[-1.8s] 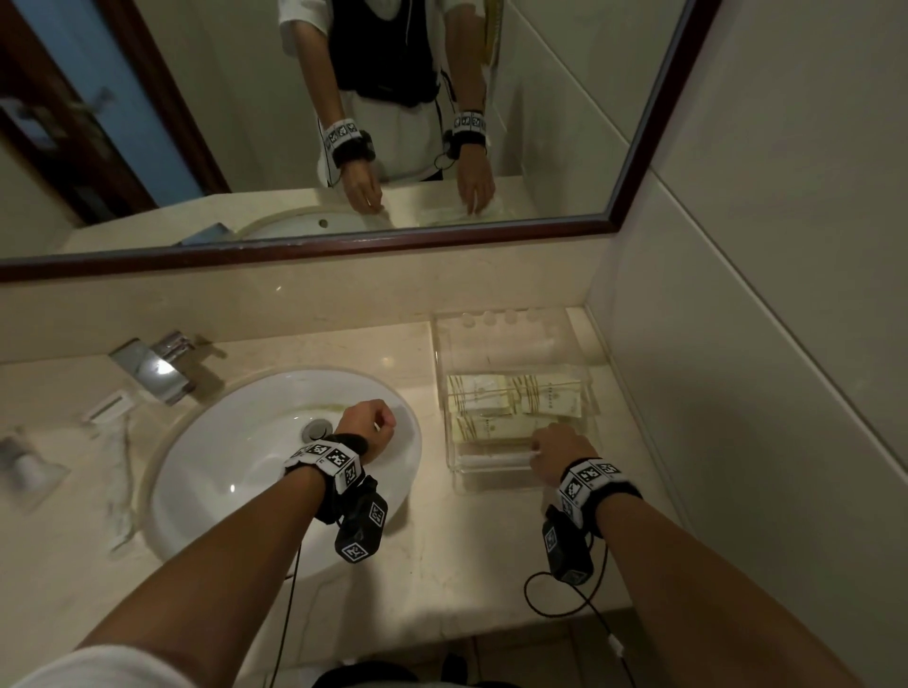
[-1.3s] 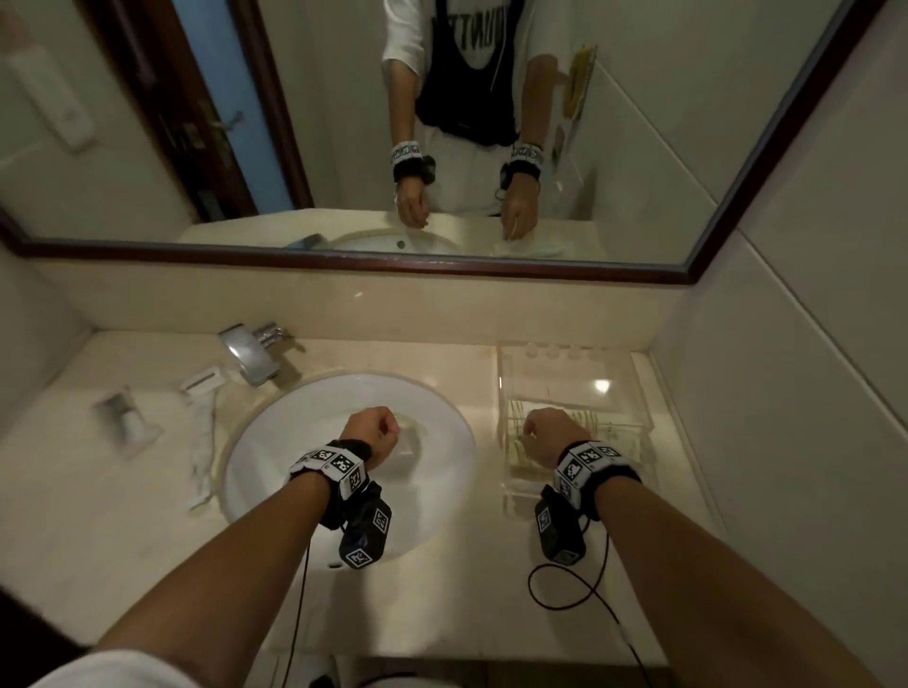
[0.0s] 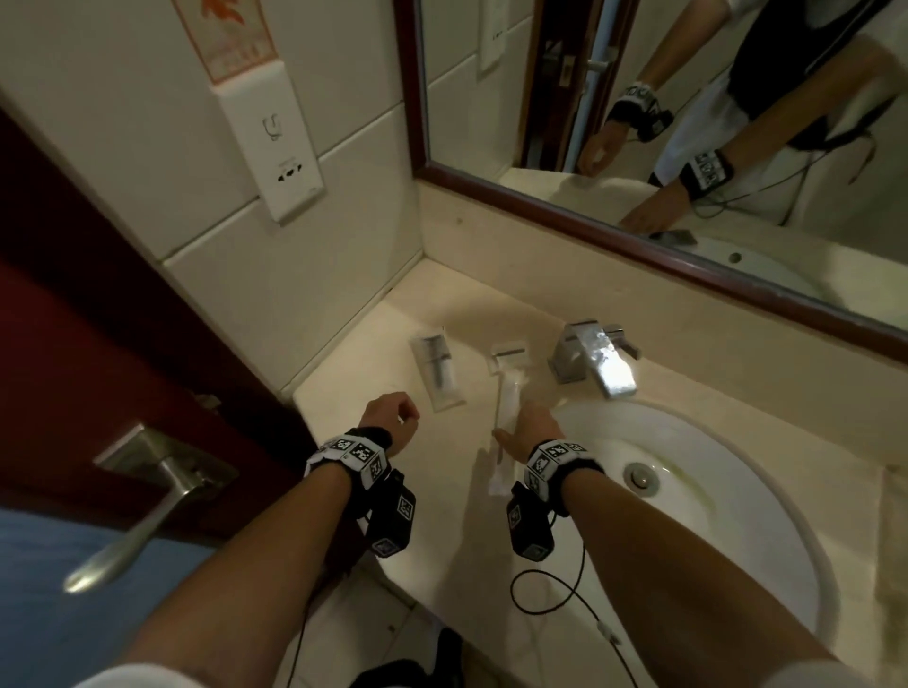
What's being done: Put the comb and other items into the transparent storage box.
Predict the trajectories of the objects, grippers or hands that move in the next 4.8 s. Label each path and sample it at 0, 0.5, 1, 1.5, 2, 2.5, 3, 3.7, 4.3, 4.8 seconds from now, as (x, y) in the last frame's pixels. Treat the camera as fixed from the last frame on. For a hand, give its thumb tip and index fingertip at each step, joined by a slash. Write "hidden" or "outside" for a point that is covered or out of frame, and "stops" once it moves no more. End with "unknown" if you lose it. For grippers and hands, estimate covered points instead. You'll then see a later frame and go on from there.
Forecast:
long white wrapped packet: (506, 426) (516, 414) (559, 341) (552, 335) (584, 327) (777, 434) outside outside outside outside
small white packet with dark stripe: (508, 356) (508, 356) (512, 353) (514, 362) (518, 380) (605, 433) (776, 515) (891, 593) (902, 613) outside
left hand: (410, 418)/(415, 417) (438, 409)/(443, 408) (501, 362)/(499, 342) (515, 363)/(501, 354) (527, 394)/(510, 372) (620, 464)/(599, 448) (793, 537)/(770, 509) (907, 618)/(879, 584) outside/(886, 599) outside/(894, 615)
right hand: (496, 426)/(524, 407) (503, 431)/(526, 419) (557, 376)/(565, 367) (551, 377)/(566, 379) (591, 367)/(593, 366) (754, 451)/(751, 454) outside outside outside outside

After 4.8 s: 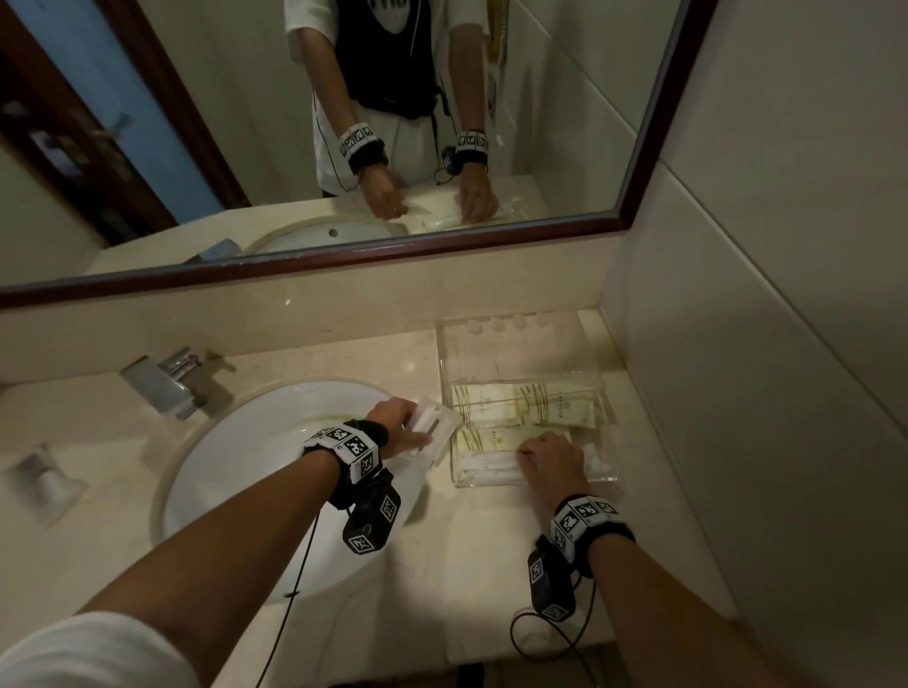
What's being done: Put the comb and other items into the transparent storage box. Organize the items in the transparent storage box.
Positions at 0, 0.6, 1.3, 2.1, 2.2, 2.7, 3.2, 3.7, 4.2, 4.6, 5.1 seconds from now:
small white packet with dark stripe: (434, 427) (461, 432) (505, 430) (500, 423) (498, 422) (491, 413) stops
left hand: (430, 436)/(420, 428) (455, 436)/(449, 430) (503, 439)/(495, 445) (496, 435)/(483, 439) (490, 435)/(479, 438) (480, 423)/(475, 435) (478, 423)/(473, 424) (476, 419)/(476, 426) (477, 410)/(469, 423) (419, 400)/(415, 412) (271, 415)/(270, 423)
right hand: (522, 448)/(520, 449) (527, 429)/(526, 423) (576, 435)/(571, 433) (573, 440)/(568, 435) (572, 439)/(567, 434) (566, 432)/(562, 429) (567, 432)/(560, 429) (566, 422)/(559, 419) (554, 408)/(549, 408) (506, 387)/(500, 386) (369, 388)/(362, 386)

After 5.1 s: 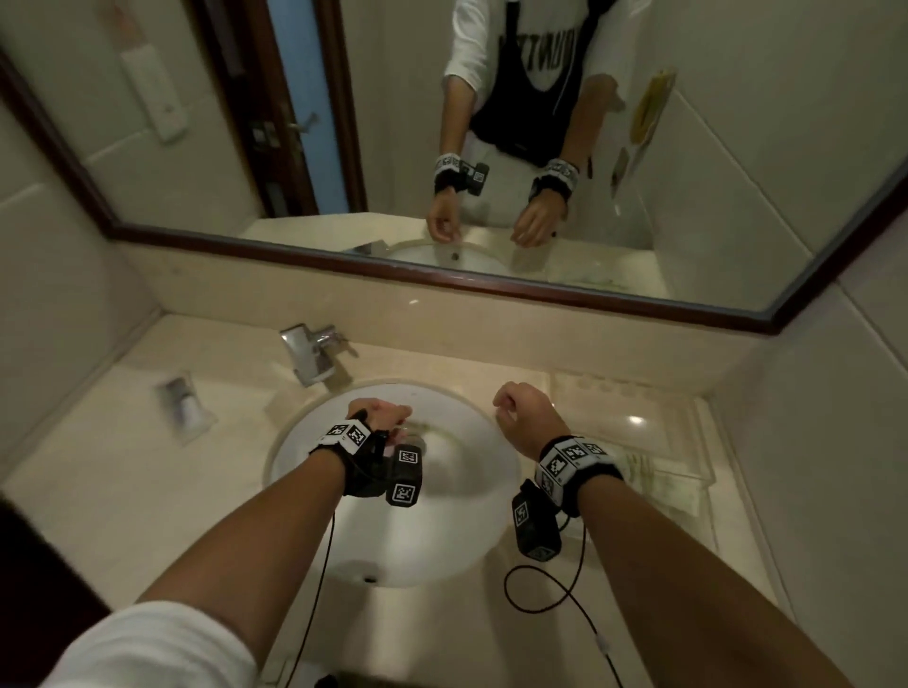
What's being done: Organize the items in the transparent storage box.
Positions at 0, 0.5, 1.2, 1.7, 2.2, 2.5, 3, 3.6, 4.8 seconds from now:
clear sachet with small grey tube: (184, 407) (184, 407) (184, 407) (182, 403) (185, 411) (247, 386) (440, 400) (610, 466) (601, 494)
left hand: (408, 409)/(401, 416) (227, 435)/(226, 444) (113, 447)/(114, 451) (92, 461)/(87, 464) (140, 439)/(137, 441) (227, 412)/(227, 415) (408, 401)/(405, 406) (514, 427)/(512, 433) (579, 473)/(570, 447)
right hand: (503, 412)/(496, 409) (327, 407)/(321, 408) (181, 421)/(192, 410) (178, 422)/(181, 406) (199, 416)/(205, 422) (274, 397)/(277, 404) (473, 412)/(472, 417) (650, 473)/(647, 487) (626, 499)/(634, 465)

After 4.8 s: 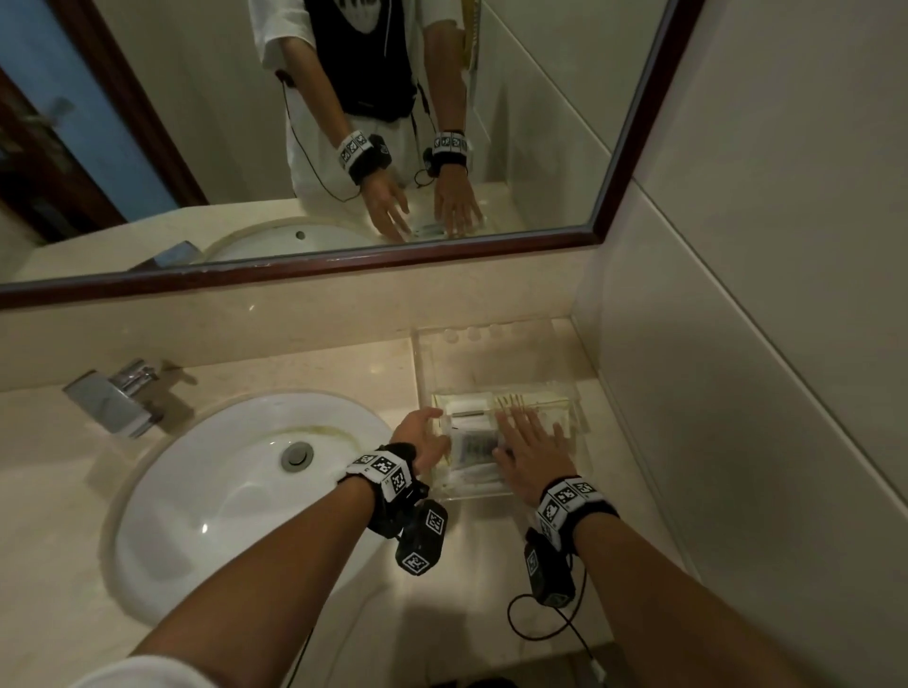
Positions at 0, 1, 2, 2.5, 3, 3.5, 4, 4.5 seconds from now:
clear sachet with small grey tube: (478, 447) (505, 427) stops
left hand: (448, 436)/(438, 411) (491, 462)/(477, 423) (494, 459)/(483, 419) (485, 465)/(475, 427) (479, 469)/(471, 425) (483, 463)/(473, 424) (495, 495)/(475, 429) (496, 494)/(474, 425)
right hand: (498, 446)/(502, 408) (522, 447)/(541, 412) (504, 451)/(510, 415) (505, 462)/(512, 419) (508, 461)/(514, 422) (516, 451)/(521, 417) (504, 495)/(518, 421) (511, 490)/(516, 417)

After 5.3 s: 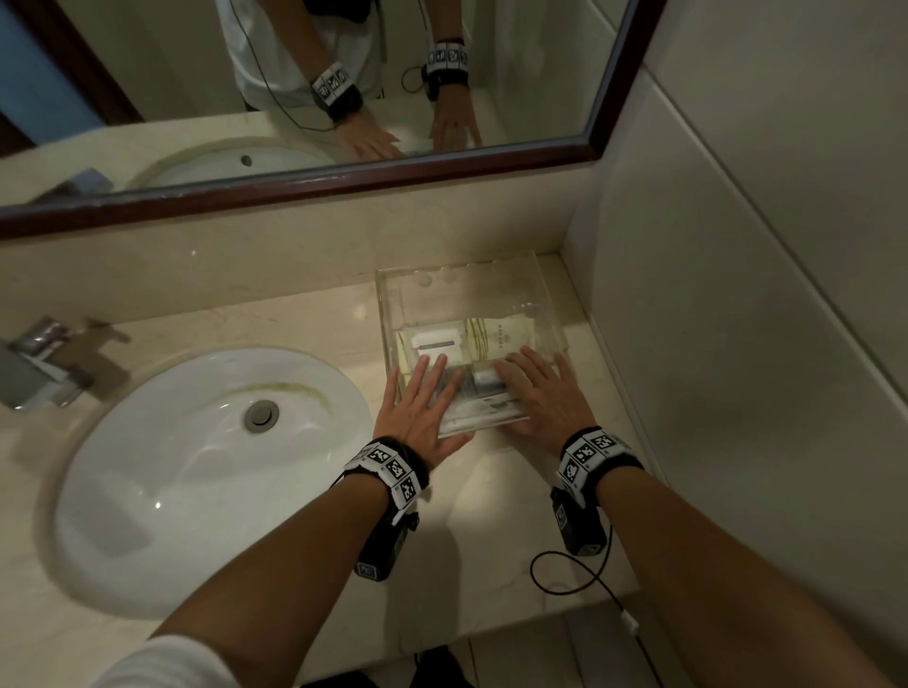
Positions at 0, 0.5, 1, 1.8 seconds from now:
transparent storage box drawer: (475, 373) (471, 350) (467, 331) (461, 306)
left hand: (474, 429)/(458, 368) (463, 405)/(463, 356) (458, 383)/(446, 333) (445, 356)/(432, 315)
right hand: (496, 421)/(501, 368) (505, 401)/(502, 364) (501, 381)/(500, 347) (498, 358)/(498, 332)

